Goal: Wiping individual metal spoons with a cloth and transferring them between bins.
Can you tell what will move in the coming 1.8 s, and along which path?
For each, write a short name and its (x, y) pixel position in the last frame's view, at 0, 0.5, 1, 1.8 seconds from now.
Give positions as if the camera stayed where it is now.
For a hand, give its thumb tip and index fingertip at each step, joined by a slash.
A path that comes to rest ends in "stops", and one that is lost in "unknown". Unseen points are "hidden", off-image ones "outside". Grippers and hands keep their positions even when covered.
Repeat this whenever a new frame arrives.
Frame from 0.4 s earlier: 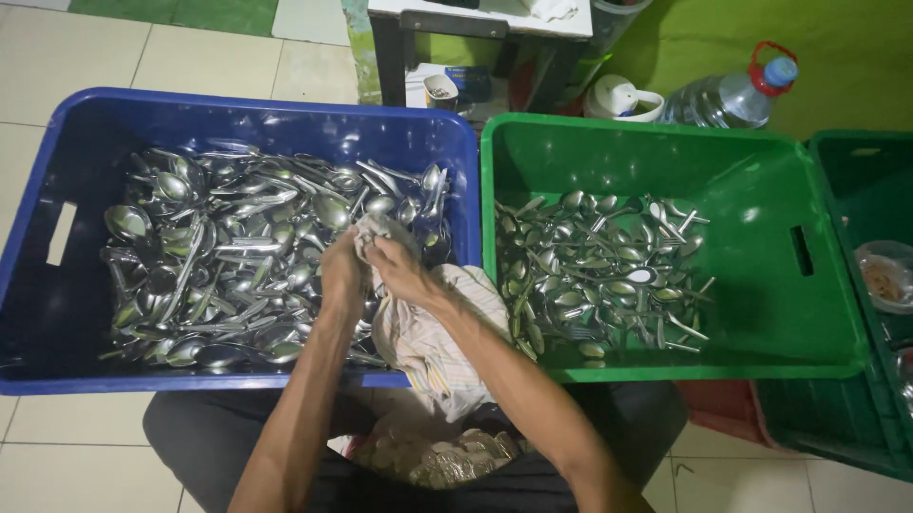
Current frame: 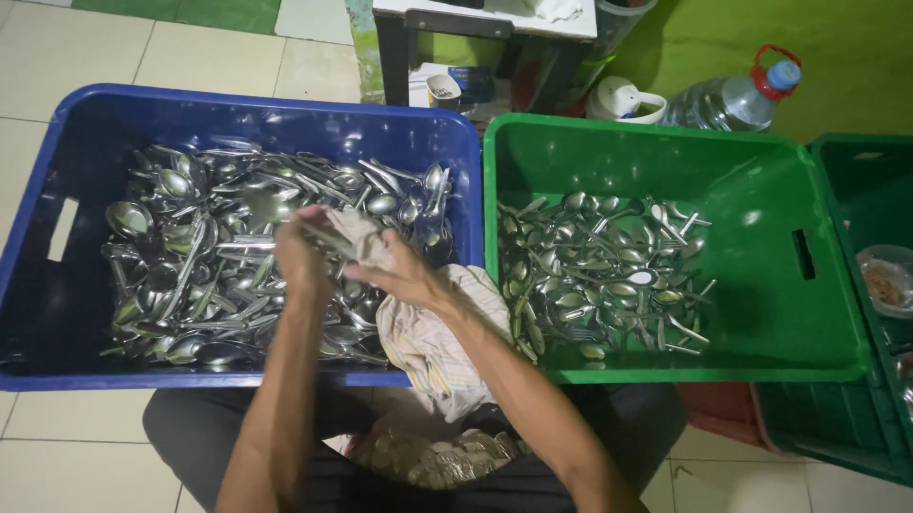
white striped cloth: (435, 328) (431, 322) (439, 320) (455, 326)
left hand: (298, 214)/(319, 209) (357, 242)/(341, 258) (336, 269)/(352, 257) (356, 271)/(371, 292)
right hand: (335, 276)/(359, 248) (361, 253)/(383, 209) (387, 225)/(405, 218) (360, 247)/(359, 237)

